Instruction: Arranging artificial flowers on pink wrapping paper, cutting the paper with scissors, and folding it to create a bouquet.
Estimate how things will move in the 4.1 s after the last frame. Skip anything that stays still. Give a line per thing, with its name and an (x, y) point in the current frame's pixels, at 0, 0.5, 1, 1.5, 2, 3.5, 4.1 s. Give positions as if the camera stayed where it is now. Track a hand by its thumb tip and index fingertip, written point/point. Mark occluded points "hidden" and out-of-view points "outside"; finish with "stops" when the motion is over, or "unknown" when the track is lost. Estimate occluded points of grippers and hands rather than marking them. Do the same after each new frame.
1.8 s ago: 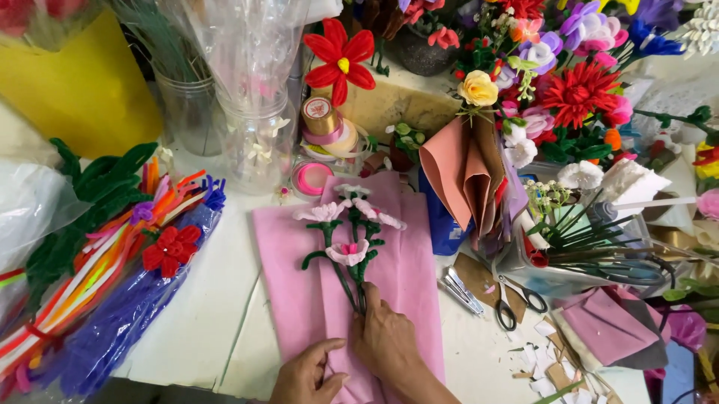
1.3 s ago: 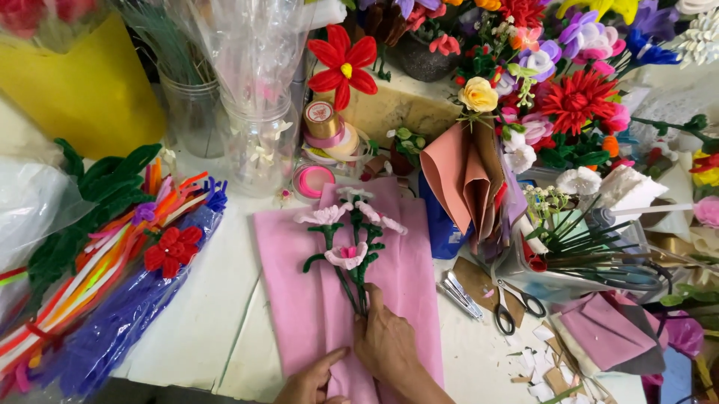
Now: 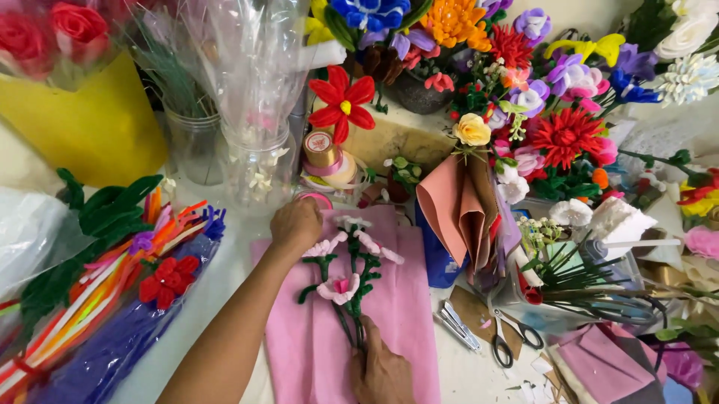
left hand: (316, 213)/(319, 215) (304, 215)/(302, 219) (303, 213)/(304, 217) (302, 212)/(300, 216) stops
right hand: (359, 352)/(363, 316) (349, 348)/(362, 336) (360, 346)/(373, 346) (362, 350)/(372, 357) (363, 353)/(373, 352) (365, 342)/(363, 335) (360, 345)/(363, 337)

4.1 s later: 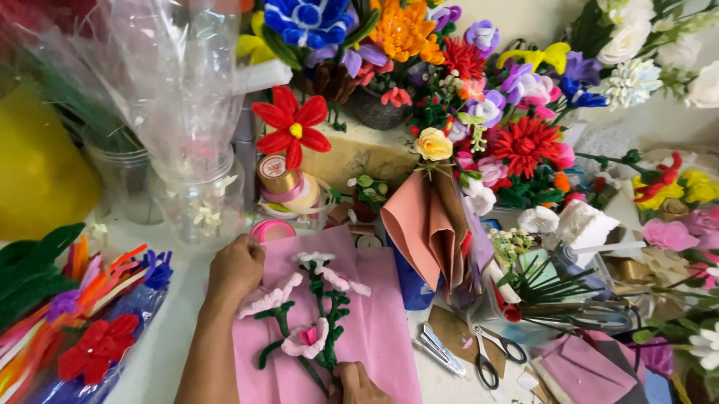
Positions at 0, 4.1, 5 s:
left hand: (258, 248)/(257, 251) outside/(311, 395) (302, 392)/(317, 373)
right hand: (337, 386)/(340, 377) (331, 383)/(336, 368) outside/(331, 377)

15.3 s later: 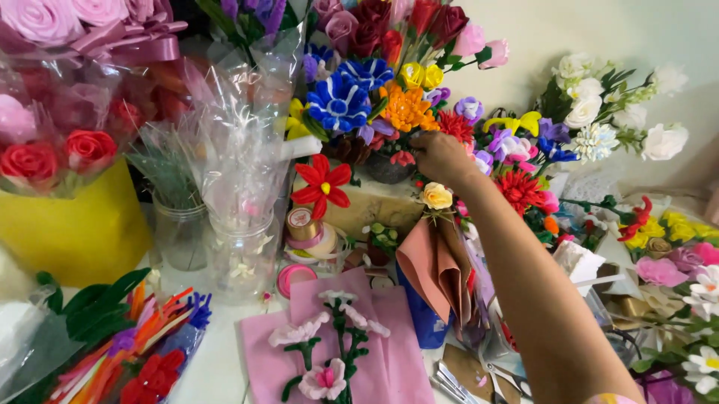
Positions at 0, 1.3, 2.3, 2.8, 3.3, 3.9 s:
large coral pipe-cleaner flower: (390, 138) (380, 139) (384, 141) (382, 149) (383, 152) (393, 155)
right hand: (416, 153)/(408, 146) (384, 130)/(385, 132) (380, 123)/(393, 126) (383, 123)/(385, 134) (386, 133)/(387, 131) (396, 151)/(400, 162)

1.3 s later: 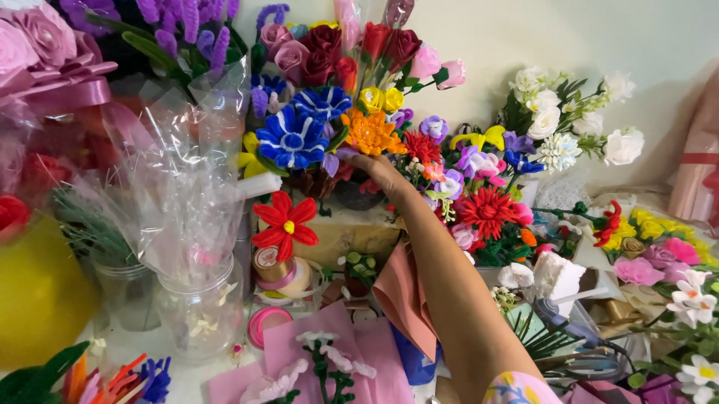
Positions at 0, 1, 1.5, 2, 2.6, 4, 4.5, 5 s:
large coral pipe-cleaner flower: (346, 166) (350, 168) (349, 176) (350, 179) (360, 182) (368, 174) (366, 174) (374, 188)
right hand: (349, 158)/(351, 158) (342, 151)/(358, 151) (347, 150)/(351, 160) (351, 160)/(353, 157) (362, 178)/(369, 189) (369, 186)/(371, 172) (380, 139)/(367, 153) (380, 144)/(371, 157)

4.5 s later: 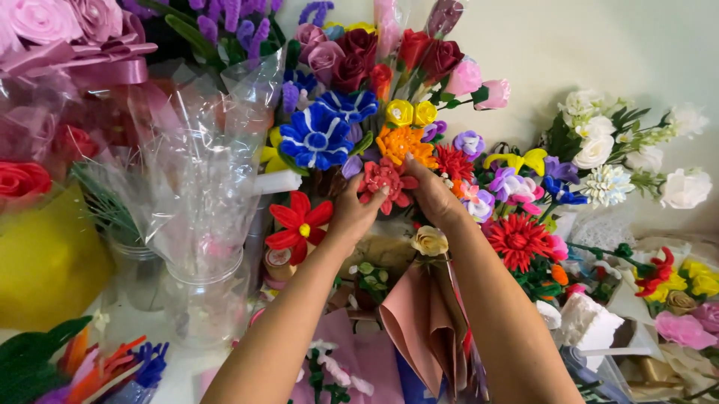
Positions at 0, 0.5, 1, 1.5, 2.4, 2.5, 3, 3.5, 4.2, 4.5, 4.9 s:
bunch of pale pink pipe-cleaner flowers: (328, 376) (328, 376) (328, 376) (328, 376) (328, 376) (328, 376) (328, 376) (328, 376) (328, 376) (328, 376) outside
large coral pipe-cleaner flower: (385, 184) (391, 200) (388, 186) (389, 180) outside outside outside outside outside outside outside
left hand: (385, 188)/(372, 175) (370, 199)/(373, 190) (388, 183)/(382, 182) (391, 171)/(385, 175) outside outside outside outside outside outside outside
right hand: (403, 151)/(389, 163) (404, 156)/(394, 167) (400, 156)/(394, 173) (401, 173)/(399, 180) (430, 189)/(432, 177) (422, 248)/(414, 225) outside outside outside outside outside

